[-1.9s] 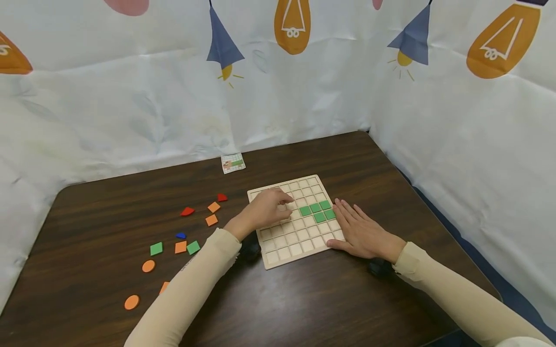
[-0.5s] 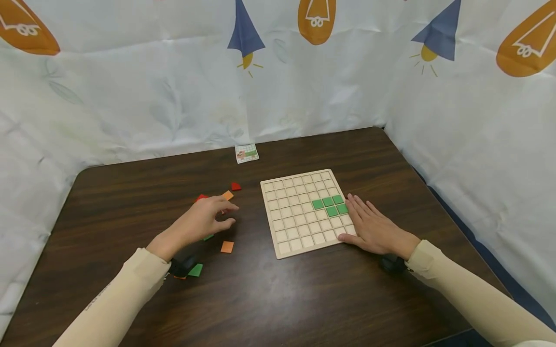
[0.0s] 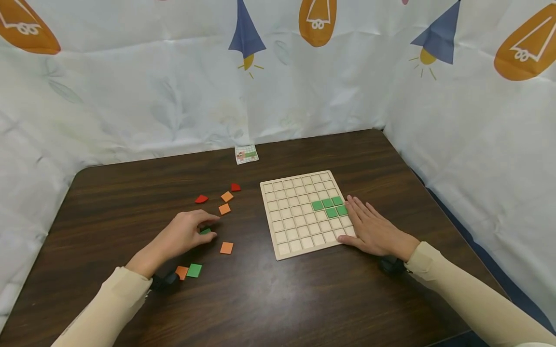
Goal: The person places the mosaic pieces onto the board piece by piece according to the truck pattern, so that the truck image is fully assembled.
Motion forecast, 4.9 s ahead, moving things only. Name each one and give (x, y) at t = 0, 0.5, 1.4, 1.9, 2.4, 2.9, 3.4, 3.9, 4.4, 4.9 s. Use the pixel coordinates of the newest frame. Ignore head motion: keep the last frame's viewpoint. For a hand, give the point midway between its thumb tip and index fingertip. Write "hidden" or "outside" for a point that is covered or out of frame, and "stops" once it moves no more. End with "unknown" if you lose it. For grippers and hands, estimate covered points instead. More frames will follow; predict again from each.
green square tile: (205, 231) (206, 233) (234, 217) (261, 209) (286, 203) (311, 208) (322, 213) stops
left hand: (206, 229) (199, 234) (226, 218) (254, 210) (281, 203) (307, 208) (319, 214) (312, 212) (266, 206) (207, 210)

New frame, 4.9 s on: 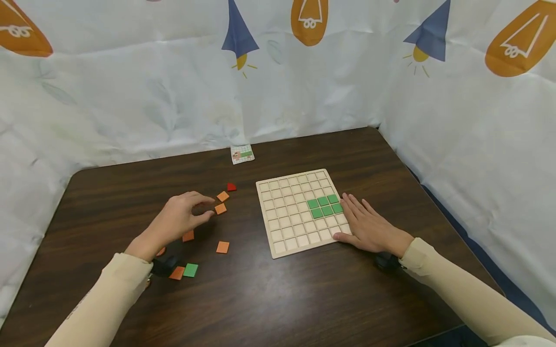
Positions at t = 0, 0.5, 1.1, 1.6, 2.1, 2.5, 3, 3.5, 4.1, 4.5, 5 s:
green square tile: (168, 233) (168, 233) (166, 231) (170, 228) (194, 215) (220, 205) (258, 196) (286, 200) (303, 205) stops
left hand: (203, 210) (166, 227) (155, 235) (161, 231) (184, 218) (211, 208) (250, 199) (280, 201) (297, 206) stops

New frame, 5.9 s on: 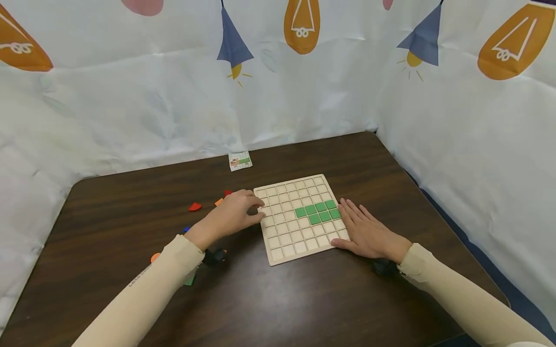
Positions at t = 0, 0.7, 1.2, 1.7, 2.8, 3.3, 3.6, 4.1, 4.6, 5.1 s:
green square tile: (189, 279) (189, 279) (189, 279) (189, 275) (207, 255) (228, 239) (242, 230) (269, 219) (290, 218) (301, 220)
left hand: (254, 213) (200, 258) (184, 278) (183, 278) (202, 260) (223, 241) (237, 232) (266, 221) (288, 220) (299, 221)

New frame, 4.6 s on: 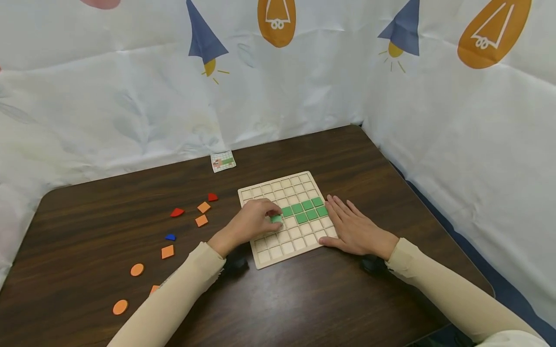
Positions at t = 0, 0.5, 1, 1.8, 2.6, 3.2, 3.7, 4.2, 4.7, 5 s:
green square tile: (276, 219) (288, 220) stops
orange square tile: (202, 221) (202, 221) (202, 221) (202, 221) (201, 220) (200, 219) (201, 218) (214, 214) (233, 213) (247, 214)
left hand: (274, 221) (285, 221) (288, 221) (257, 212) (198, 215) (192, 220) (192, 219) (206, 216) (226, 215) (241, 215)

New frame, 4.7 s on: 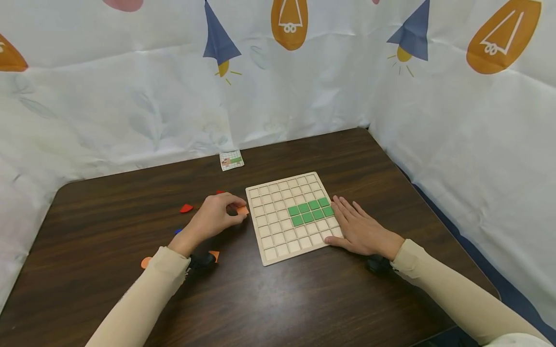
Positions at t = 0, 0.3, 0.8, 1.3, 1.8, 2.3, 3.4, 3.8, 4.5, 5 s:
orange square tile: (242, 211) (256, 212) (275, 218) (279, 221) (284, 222) stops
left hand: (236, 212) (251, 213) (268, 219) (274, 222) (279, 224) (281, 225) (242, 211) (215, 205) (204, 204) (208, 204)

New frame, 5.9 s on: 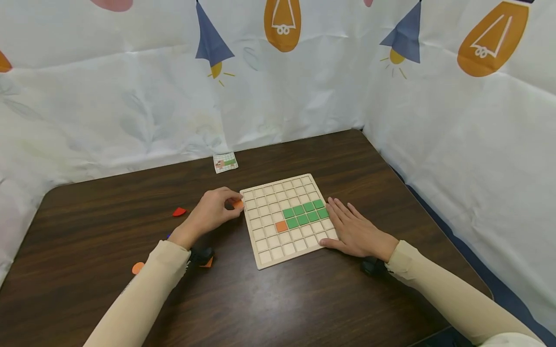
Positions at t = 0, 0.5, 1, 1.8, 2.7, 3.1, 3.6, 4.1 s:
orange square tile: (238, 204) (261, 207) (274, 213) stops
left hand: (232, 205) (256, 208) (270, 215) (274, 216) (224, 217) (204, 233) (197, 260) (195, 264)

